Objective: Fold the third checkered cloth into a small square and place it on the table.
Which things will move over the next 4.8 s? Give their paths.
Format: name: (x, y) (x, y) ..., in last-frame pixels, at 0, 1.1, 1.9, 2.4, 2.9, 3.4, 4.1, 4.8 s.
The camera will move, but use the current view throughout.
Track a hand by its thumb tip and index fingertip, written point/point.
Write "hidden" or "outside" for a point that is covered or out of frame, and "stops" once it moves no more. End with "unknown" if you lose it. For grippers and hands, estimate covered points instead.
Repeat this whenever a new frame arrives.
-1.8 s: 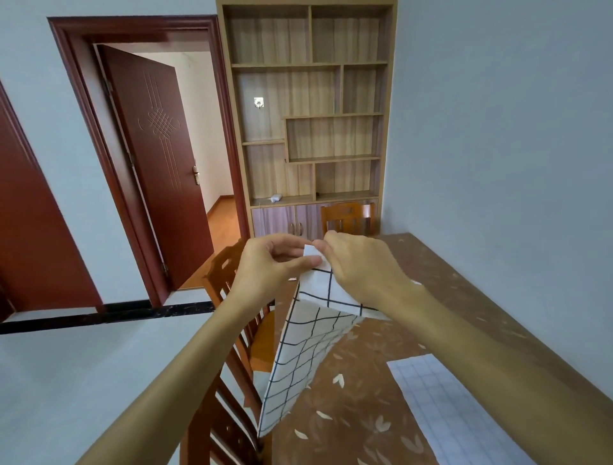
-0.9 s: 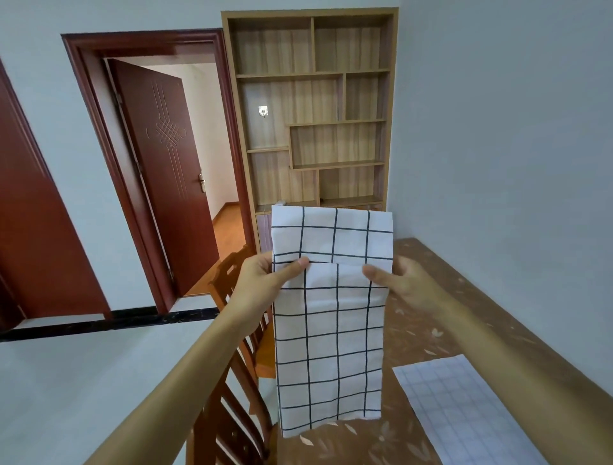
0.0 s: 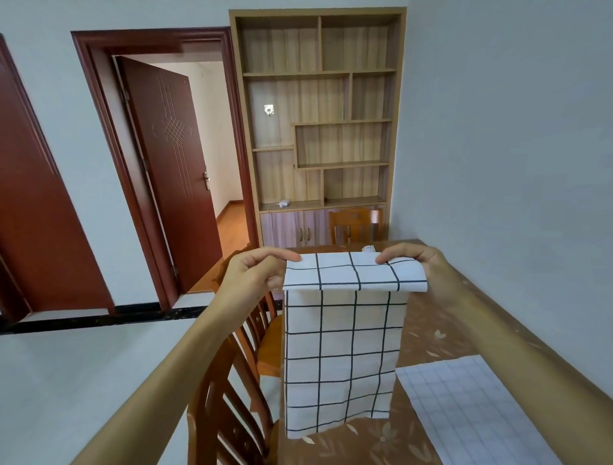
white checkered cloth: (345, 336) (342, 325) (342, 320) (328, 307) (350, 305) (341, 306) (344, 297) (339, 291)
left hand: (277, 262)/(298, 263) (323, 281)/(326, 266) (277, 264)/(300, 266) (291, 261)/(285, 236) (311, 291)/(311, 258) (293, 280)/(301, 264) (298, 282)/(294, 264) (298, 304)/(297, 279)
right hand: (388, 262)/(379, 264) (336, 260)/(352, 260) (376, 263)/(370, 263) (379, 244)/(357, 257) (376, 269)/(372, 256) (385, 280)/(375, 265) (389, 262)/(378, 251) (374, 301)/(372, 278)

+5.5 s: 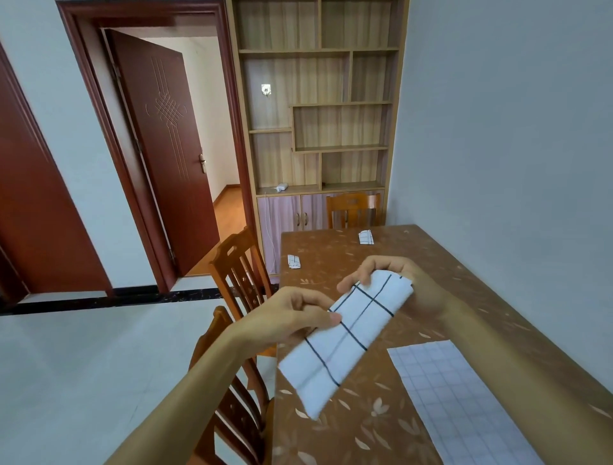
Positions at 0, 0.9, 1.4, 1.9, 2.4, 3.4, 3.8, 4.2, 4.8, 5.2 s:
white checkered cloth: (347, 334) (343, 298) (337, 291) (334, 293) (341, 294) (344, 290) (347, 293) (350, 314) (360, 354) (363, 388)
left hand: (339, 314)/(345, 316) (327, 289)/(309, 262) (327, 298)/(323, 278) (317, 297)/(312, 275) (318, 281)/(310, 275) (335, 289)/(334, 269) (322, 294)/(338, 293) (332, 326)/(339, 320) (347, 356)/(363, 343) (335, 377)/(349, 380)
right hand: (365, 279)/(360, 285) (358, 286)/(363, 247) (352, 302)/(349, 278) (347, 296)/(347, 269) (353, 275)/(354, 272) (356, 289)/(349, 278) (360, 290)/(351, 282) (360, 312)/(351, 303) (350, 350)/(355, 322) (342, 379)/(357, 337)

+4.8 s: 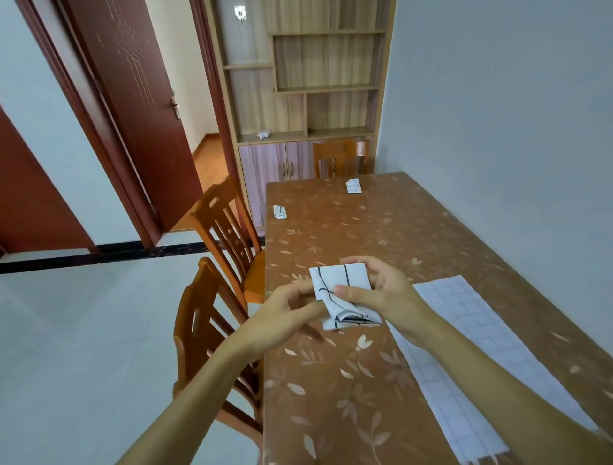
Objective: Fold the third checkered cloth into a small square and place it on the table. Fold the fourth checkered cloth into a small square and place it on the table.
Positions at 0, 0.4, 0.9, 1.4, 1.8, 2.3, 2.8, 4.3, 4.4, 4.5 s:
white checkered cloth: (345, 295) (348, 327) (326, 377) (319, 384) (321, 388) (315, 387) stops
white checkered cloth: (484, 353) (484, 353) (484, 353) (484, 353) (484, 353) (484, 353) (484, 353) (493, 337) (498, 326) (504, 312)
left hand: (332, 298)/(348, 285) (320, 318)/(334, 321) (312, 388)/(309, 354) (309, 413)/(315, 383) (303, 403)/(305, 386) (350, 398)/(359, 391) (431, 404)/(429, 395) (430, 290)/(424, 303) (438, 278)/(425, 289) (444, 267)/(436, 282)
right hand: (335, 292)/(341, 265) (327, 320)/(342, 281) (342, 376)/(345, 352) (315, 420)/(320, 394) (329, 421)/(337, 392) (404, 418)/(396, 397) (509, 428)/(498, 409) (490, 293)/(506, 303) (501, 281)/(507, 289) (516, 275)/(518, 265)

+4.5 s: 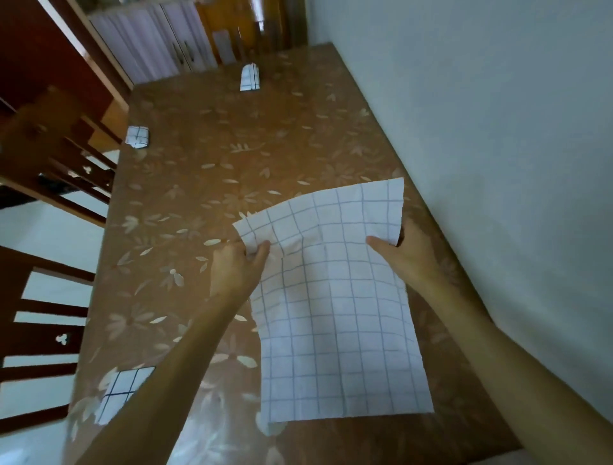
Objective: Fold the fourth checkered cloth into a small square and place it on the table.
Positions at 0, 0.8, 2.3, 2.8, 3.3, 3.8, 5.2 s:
white checkered cloth: (333, 302) (259, 319) outside outside outside (66, 230) outside
left hand: (265, 239)/(253, 262) outside/(23, 212) unknown
right hand: (370, 239)/(383, 218) (415, 126)/(453, 54) outside (174, 363)/(237, 290) (186, 267)/(199, 253) (138, 271)/(216, 223) unknown

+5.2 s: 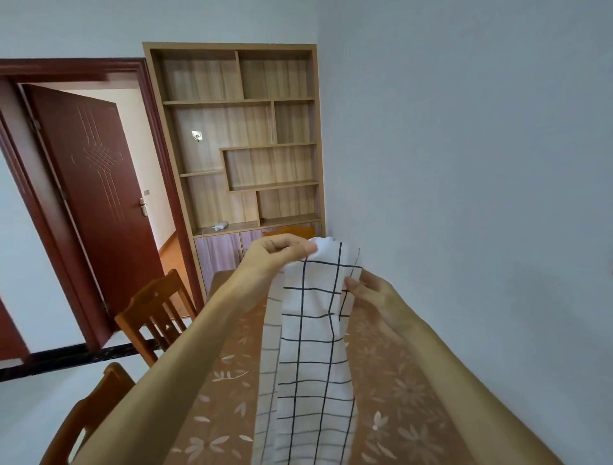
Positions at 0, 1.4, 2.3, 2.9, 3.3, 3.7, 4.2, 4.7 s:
white checkered cloth: (308, 350) (358, 316) (365, 314) (369, 335) (366, 342) (366, 349) (347, 353) (326, 346)
left hand: (315, 248)/(316, 254) (326, 305)/(304, 294) (358, 322)/(354, 303) (326, 283)/(351, 281) (325, 285)/(359, 288) (312, 279)/(268, 236) (348, 292)/(341, 286) (305, 286)/(294, 282)
right hand: (341, 280)/(333, 271) (393, 221)/(423, 254) (391, 224)/(426, 253) (372, 281)/(370, 269) (366, 302)/(375, 325) (385, 295)/(398, 312) (366, 314)/(357, 285) (385, 306)/(399, 319)

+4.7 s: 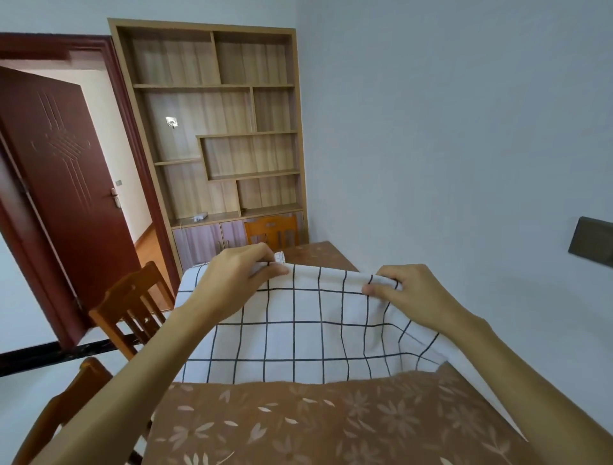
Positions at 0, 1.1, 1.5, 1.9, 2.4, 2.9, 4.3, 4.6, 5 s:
white checkered cloth: (306, 326) (320, 308) (330, 298) (323, 301) (331, 315) (330, 315) (319, 300) (319, 295) (317, 309)
left hand: (285, 269)/(275, 266) (298, 250)/(299, 263) (287, 251)/(296, 256) (277, 254)/(282, 245) (266, 247)/(279, 248) (281, 245)/(288, 240) (269, 241)/(265, 214) (276, 253)/(277, 237) (260, 246)/(270, 240)
right hand: (363, 287)/(376, 299) (332, 234)/(363, 200) (345, 255)/(341, 251) (348, 242)/(348, 241) (374, 249)/(356, 251) (368, 251)/(353, 243) (339, 244)/(337, 229) (340, 240)/(337, 229) (356, 243)/(343, 240)

